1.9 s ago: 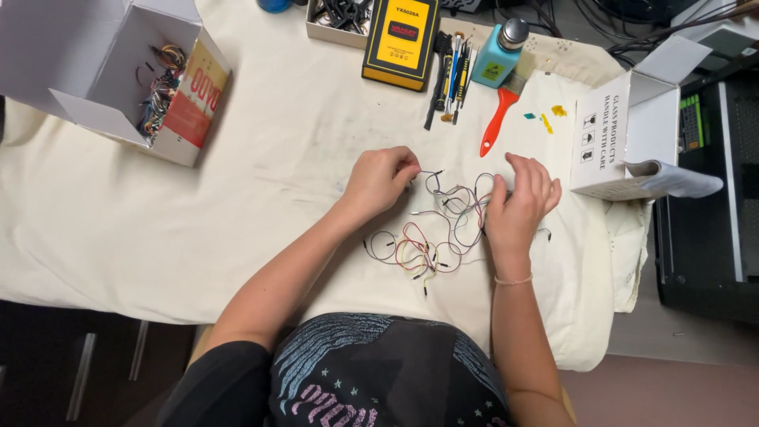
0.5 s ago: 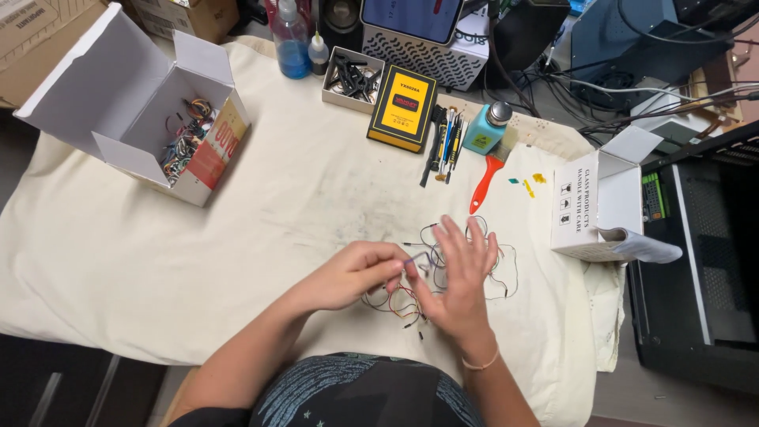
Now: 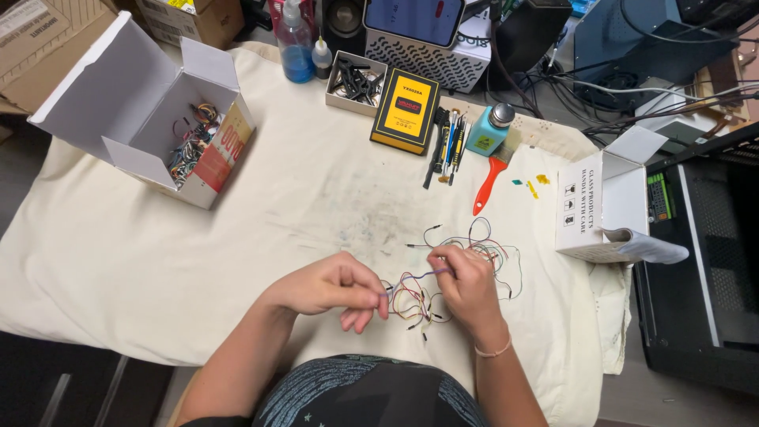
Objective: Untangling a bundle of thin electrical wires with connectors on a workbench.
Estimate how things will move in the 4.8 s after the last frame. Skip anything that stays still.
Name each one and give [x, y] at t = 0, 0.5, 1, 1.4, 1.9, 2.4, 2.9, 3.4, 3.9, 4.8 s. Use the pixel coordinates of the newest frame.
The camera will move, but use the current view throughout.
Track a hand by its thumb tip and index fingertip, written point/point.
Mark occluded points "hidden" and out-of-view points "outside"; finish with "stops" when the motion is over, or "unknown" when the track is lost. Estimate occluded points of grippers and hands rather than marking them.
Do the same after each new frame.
purple jumper wire: [409, 279] [390, 259] [379, 246] [387, 253] [406, 272] [401, 263] [400, 266] [398, 263] [399, 266] [408, 252]
left hand: [375, 298]/[380, 309] [380, 252]/[386, 250] [389, 260]/[396, 245] [392, 259]/[391, 262] [407, 284]/[415, 286] [403, 274]/[409, 266] [398, 261]/[402, 257] [394, 257]/[397, 255] [397, 259]/[399, 261] [397, 250]/[398, 246]
right hand: [432, 258]/[429, 261] [418, 288]/[414, 281] [396, 263]/[391, 260] [411, 286]/[404, 281] [413, 259]/[405, 251] [407, 266]/[409, 249] [415, 252]/[410, 243] [411, 253]/[403, 247] [409, 259]/[399, 263] [400, 259]/[407, 256]

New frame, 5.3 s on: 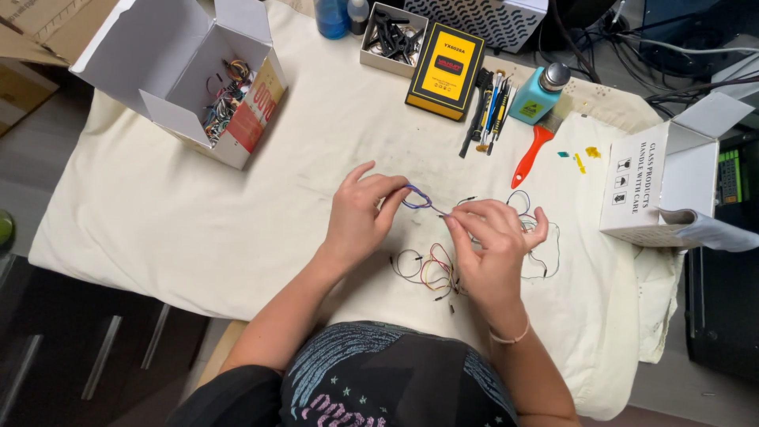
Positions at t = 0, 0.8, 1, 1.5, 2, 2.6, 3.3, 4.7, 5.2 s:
purple jumper wire: [417, 198] [437, 198] [440, 201] [435, 207] [434, 209] [422, 197] [288, 94] hidden hidden
long green wire: [553, 251] [553, 251] [553, 251] [553, 251] [553, 251] [553, 251] [553, 251] [568, 159] hidden
joined blue and brown jumper wire: [517, 206] [517, 206] [517, 206] [517, 206] [517, 206] [517, 206] [517, 206] [468, 205] [450, 180]
left hand: [408, 188]/[411, 184] [427, 197]/[425, 195] [430, 201]/[430, 197] [427, 204]/[428, 202] [425, 204]/[424, 203] [410, 192]/[410, 190] [275, 93]/[272, 92] [478, 174]/[472, 185] [444, 184]/[427, 197]
right hand: [450, 217]/[446, 215] [440, 204]/[435, 190] [445, 202]/[433, 201] [428, 216]/[426, 208] [429, 215]/[431, 223] [427, 211]/[427, 205] [440, 208]/[422, 203] [619, 156]/[616, 153] unknown

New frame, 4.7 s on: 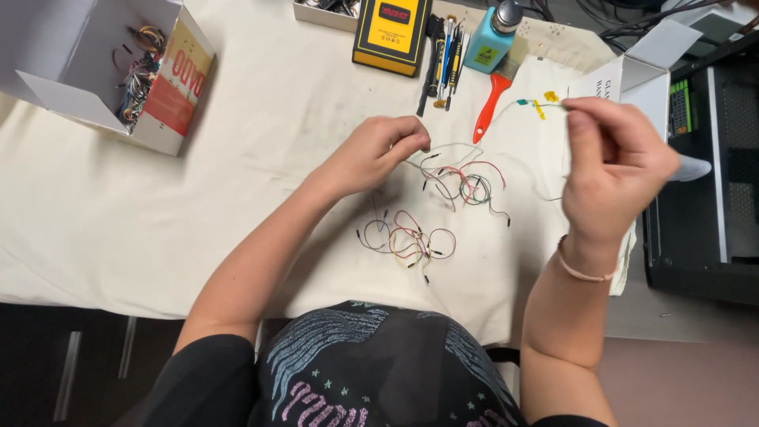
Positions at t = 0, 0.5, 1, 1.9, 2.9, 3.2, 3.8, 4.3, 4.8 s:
long green wire: [517, 109] hidden hidden [448, 170] [486, 169] [384, 153] [535, 234] [379, 151] [462, 213]
joined blue and brown jumper wire: [425, 170] [405, 144] [349, 134] [333, 178] stops
left hand: [429, 135]/[425, 147] [399, 149]/[383, 165] [321, 125]/[305, 140] [412, 200]/[399, 213] [340, 219]/[344, 241] [232, 132]/[237, 100] [430, 246]/[450, 246] [338, 103]/[347, 88] [430, 238]/[445, 243]

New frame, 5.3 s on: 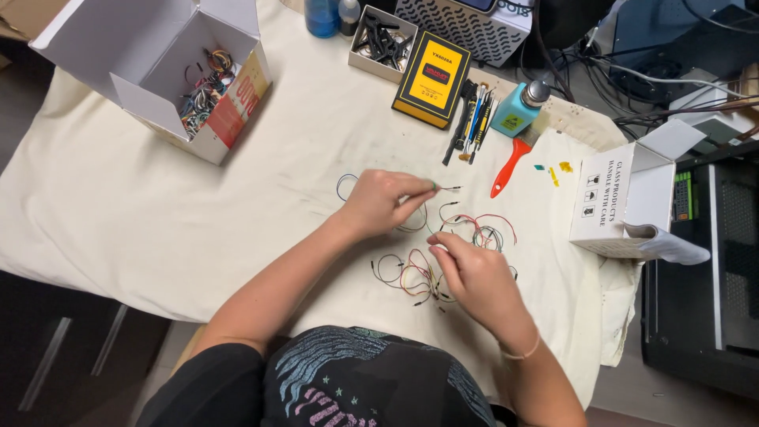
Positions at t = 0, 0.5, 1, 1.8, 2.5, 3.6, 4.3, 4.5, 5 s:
long green wire: [429, 213] [431, 203] [439, 263] [434, 252] [437, 240] [429, 225] [424, 233] stops
left hand: [434, 198]/[439, 195] [434, 215]/[444, 204] [434, 271]/[445, 276] [429, 263]/[442, 260] [431, 241]/[437, 241] [424, 225]/[421, 227] [425, 221]/[425, 223] [424, 224]/[424, 226] [418, 224]/[415, 224]
right hand: [439, 252]/[431, 241] [427, 230]/[416, 235] [453, 247]/[450, 248] [449, 243]/[447, 242] [452, 230]/[447, 230] [437, 226]/[430, 224] [431, 225]/[434, 221] [437, 218]/[450, 217] [431, 222]/[423, 221]

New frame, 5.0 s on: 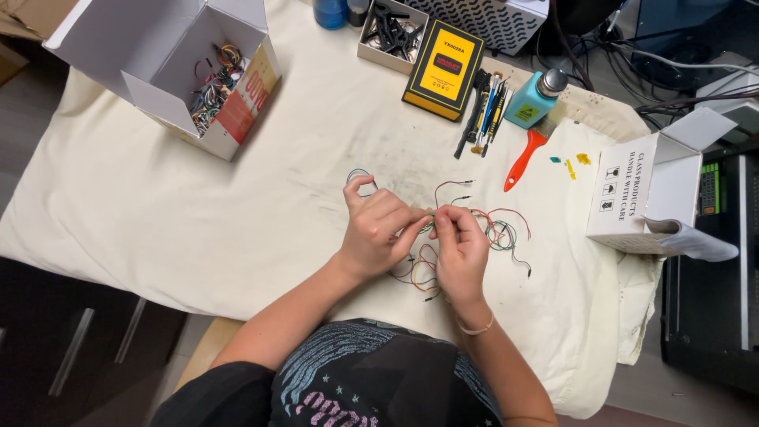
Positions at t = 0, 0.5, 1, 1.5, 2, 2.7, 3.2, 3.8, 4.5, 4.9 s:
long green wire: [429, 222] [426, 218] [433, 220] [433, 218] [446, 201] [443, 206] [434, 218] [431, 228] [426, 219] [423, 224]
left hand: [429, 215]/[426, 215] [428, 206]/[428, 212] [433, 207]/[433, 209] [432, 209]/[431, 211] [438, 210]/[434, 180] [431, 207]/[439, 207] [428, 219]/[433, 227] [429, 223]/[430, 224] [419, 209]/[415, 215] [421, 217]/[417, 216]
right hand: [442, 213]/[434, 212] [446, 218]/[430, 213] [444, 211]/[443, 204] [440, 211]/[438, 203] [458, 200]/[459, 196] [449, 204]/[457, 191] [436, 212]/[435, 211] [441, 215]/[438, 218] [433, 210]/[423, 220] [431, 220]/[432, 244]

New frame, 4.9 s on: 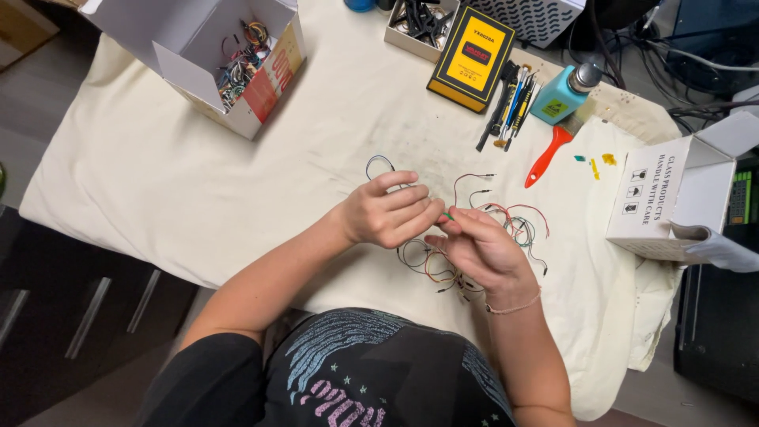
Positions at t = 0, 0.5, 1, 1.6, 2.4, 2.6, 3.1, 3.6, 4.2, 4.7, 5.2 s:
long green wire: [444, 212] [293, 52] hidden hidden hidden hidden hidden hidden hidden hidden hidden
joined blue and brown jumper wire: [379, 167] [379, 167] [420, 189] [530, 169] [484, 192] [557, 244] [454, 162] [496, 217] [476, 183] [480, 202] [477, 200]
left hand: [444, 205]/[439, 204] [277, 52]/[280, 60] [420, 162]/[428, 128] [400, 182]/[389, 194] [394, 114]/[398, 121] [449, 216]/[458, 211] [422, 107]/[430, 90] [487, 231]/[504, 239] [477, 200]/[492, 205] [477, 212]/[471, 230] [470, 196]/[466, 219]
right hand: [451, 210]/[450, 233] [463, 183]/[460, 166] [454, 191]/[451, 193] [666, 167]/[659, 165] [580, 295]/[573, 291] [720, 309]/[721, 306] [502, 240]/[497, 238] [541, 174]/[537, 171] [481, 182]/[475, 182] [489, 197]/[484, 190] [476, 198]/[469, 195]

